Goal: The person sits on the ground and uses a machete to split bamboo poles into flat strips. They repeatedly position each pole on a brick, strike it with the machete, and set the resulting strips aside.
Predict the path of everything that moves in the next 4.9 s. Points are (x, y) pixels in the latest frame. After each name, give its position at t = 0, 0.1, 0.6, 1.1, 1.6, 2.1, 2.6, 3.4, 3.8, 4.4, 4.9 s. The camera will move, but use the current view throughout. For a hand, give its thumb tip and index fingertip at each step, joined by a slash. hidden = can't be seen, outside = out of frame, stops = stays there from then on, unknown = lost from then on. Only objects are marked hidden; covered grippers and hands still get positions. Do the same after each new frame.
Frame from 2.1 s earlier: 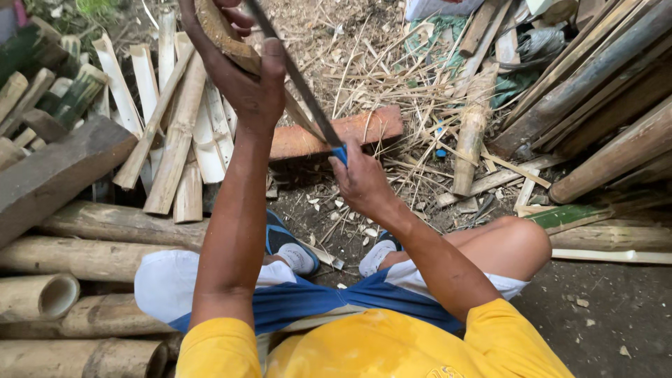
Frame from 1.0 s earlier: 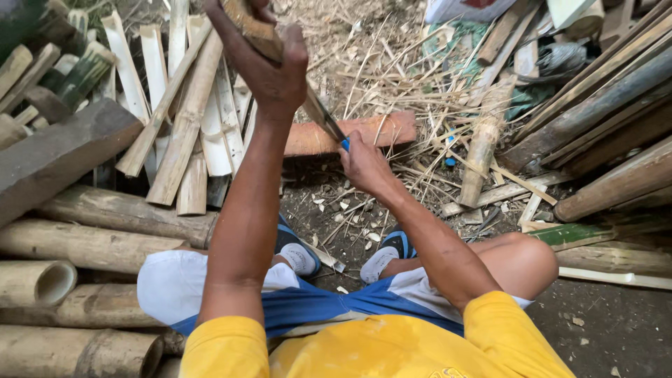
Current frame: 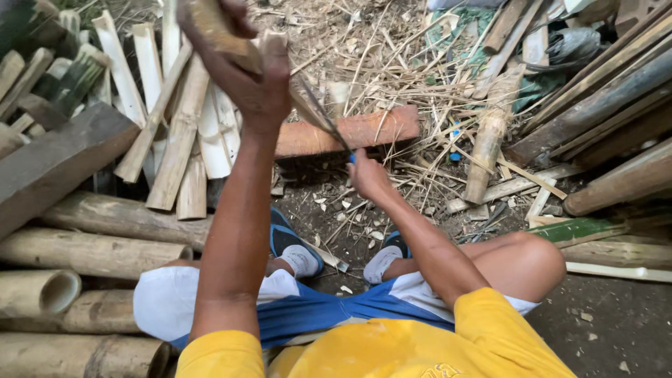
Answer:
machete with blue handle: (326, 118) (312, 100) (319, 91) (305, 71) (310, 73) (324, 113) (290, 90) (339, 141) (315, 73) (326, 86) (329, 85)
wide green-backed bamboo slat: (275, 79) (272, 72) (272, 75) (275, 89) (276, 86) (272, 89) (262, 73) (244, 78) (277, 77) (270, 84) (278, 76)
left hand: (278, 37)/outside (265, 35)/outside (265, 56)/(217, 6) (280, 91)/(234, 14) (285, 81)/(224, 10) (272, 69)/(212, 13) (262, 73)/(185, 4) (215, 63)/(190, 22) (254, 58)/(272, 36) (233, 63)/(257, 47) (254, 50)/(268, 31)
right hand: (351, 164)/(361, 157) (343, 164)/(351, 154) (346, 157)/(351, 144) (338, 153)/(345, 137) (329, 137)/(338, 134) (336, 144)/(341, 134) (318, 142)/(323, 128) (347, 182)/(357, 170) (346, 154)/(347, 151) (350, 150)/(356, 163) (351, 140)/(353, 144)

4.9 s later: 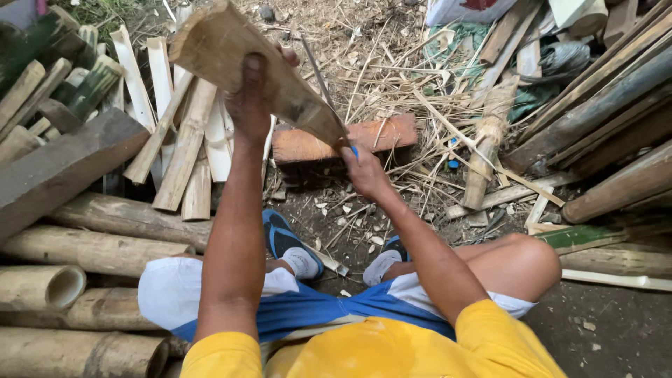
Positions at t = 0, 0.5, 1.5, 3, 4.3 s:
machete with blue handle: (328, 97) (319, 100) (314, 100) (341, 142) (333, 106)
wide green-backed bamboo slat: (275, 86) (264, 92) (263, 79) (259, 88) (228, 113)
left hand: (253, 63)/(267, 45) (232, 68)/(246, 52) (275, 52)/(200, 45) (235, 52)/(167, 51) (297, 125)/(279, 104)
right hand: (348, 149)/(351, 153) (337, 163)/(342, 165) (329, 152)/(337, 168) (344, 166)/(353, 175) (341, 149)/(346, 149)

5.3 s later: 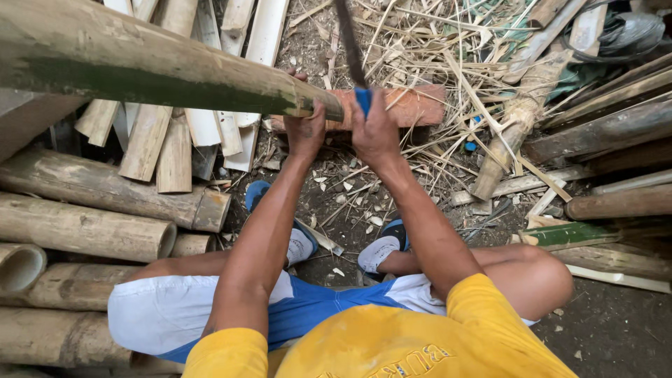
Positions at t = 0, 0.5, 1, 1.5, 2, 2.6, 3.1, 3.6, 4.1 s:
machete with blue handle: (351, 47) (343, 57) (336, 67) (337, 102) (336, 108) (377, 104) (361, 111) (299, 91) (296, 103)
wide green-backed bamboo slat: (210, 76) (208, 93) (214, 91) (200, 106) (221, 159) (269, 110) (316, 72) (270, 112) (261, 104)
left hand: (318, 105)/(299, 77) (314, 106)/(292, 80) (318, 107)/(303, 83) (299, 118)/(288, 99) (292, 119)/(297, 127) (296, 120)/(285, 55) (339, 68)/outside (257, 89)/(159, 19) (259, 77)/(191, 23)
right hand: (357, 110)/(361, 102) (353, 115)/(360, 109) (352, 125)/(362, 113) (353, 152)/(365, 146) (350, 162)/(362, 159) (373, 170)/(383, 169) (370, 178)/(378, 169) (337, 183)/(342, 167) (331, 170)/(338, 157)

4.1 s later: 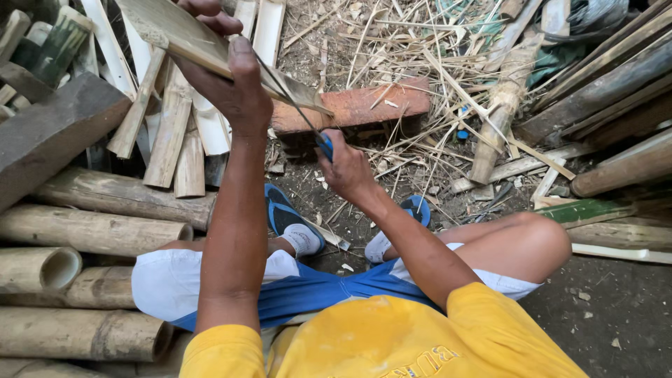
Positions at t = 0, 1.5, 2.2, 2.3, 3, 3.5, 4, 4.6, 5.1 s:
machete with blue handle: (289, 97) (331, 97) (297, 69) (328, 109) (309, 74) (344, 104) (342, 111) (319, 88) (354, 121)
wide green-backed bamboo slat: (247, 71) (235, 77) (251, 64) (247, 70) (244, 74) (255, 81) (256, 69) (265, 57) (227, 63)
left hand: (243, 50)/(193, 13) (226, 71)/(165, 9) (214, 49)/(220, 18) (208, 49)/(224, 22) (205, 63)/(248, 46) (222, 57)/(258, 39) (269, 57)/(196, 29) (274, 33)/(181, 23) (300, 80)/(289, 58)
right hand: (324, 152)/(329, 141) (336, 140)/(346, 133) (328, 146)/(334, 132) (334, 150)/(341, 138) (345, 152)/(352, 138) (362, 159)/(368, 150) (355, 163)/(362, 160) (332, 144)/(341, 133) (360, 172)/(369, 167)

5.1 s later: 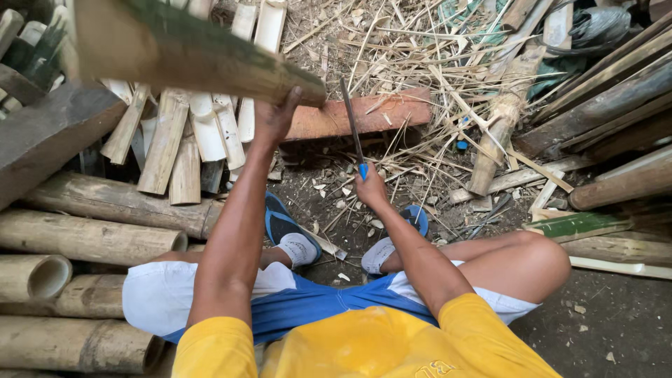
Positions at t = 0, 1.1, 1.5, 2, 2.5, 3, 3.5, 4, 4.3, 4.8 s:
machete with blue handle: (352, 124) (322, 72) (328, 90) (326, 89) (343, 78) (356, 123) (359, 149) stops
wide green-backed bamboo slat: (226, 63) (213, 84) (219, 87) (218, 83) (217, 85) (342, 72) (634, 227) (644, 299) (614, 275) (614, 275)
left hand: (299, 82)/(288, 60) (313, 104)/(287, 79) (315, 104)/(290, 80) (315, 105)/(289, 80) (312, 107)/(286, 84) (363, 114)/(367, 89) (479, 191)/(495, 172) (468, 225)/(481, 211) (443, 214)/(455, 202) (369, 184)/(369, 172)
right hand: (356, 174)/(365, 169) (347, 129)/(351, 123) (347, 138)/(355, 130) (347, 139)/(356, 126) (345, 125)/(356, 112) (351, 172)/(375, 129) (511, 206)/(554, 229) (566, 266)/(573, 306) (501, 211)/(516, 215) (369, 177)/(371, 172)

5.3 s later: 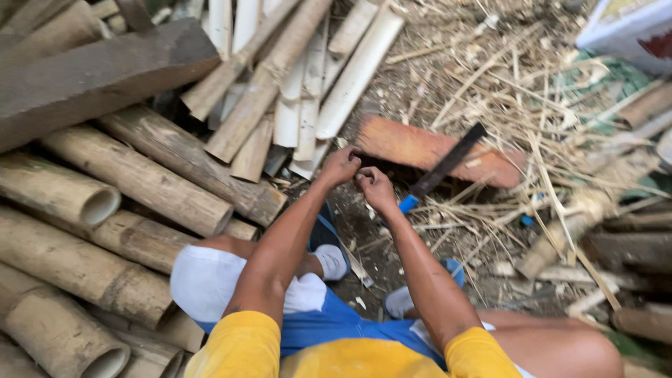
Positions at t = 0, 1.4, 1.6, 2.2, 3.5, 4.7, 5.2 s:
machete with blue handle: (443, 168) (443, 168) (443, 168) (428, 168) (454, 146) (528, 120) (509, 118)
tan split bamboo slat: (268, 76) (415, 79) (418, 115) (434, 70) (470, 127) (467, 124) (441, 110)
left hand: (356, 159)/(355, 149) (387, 108)/(387, 85) (407, 85)/(413, 62) (459, 108)/(439, 55) (496, 71)/(478, 22) (492, 68)/(462, 8) (458, 61)/outside
right hand: (359, 176)/(359, 174) (408, 138)/(402, 142) (415, 170)/(410, 173) (394, 193)/(406, 192) (443, 193)/(454, 188) (472, 187)/(477, 182) (464, 179)/(468, 169)

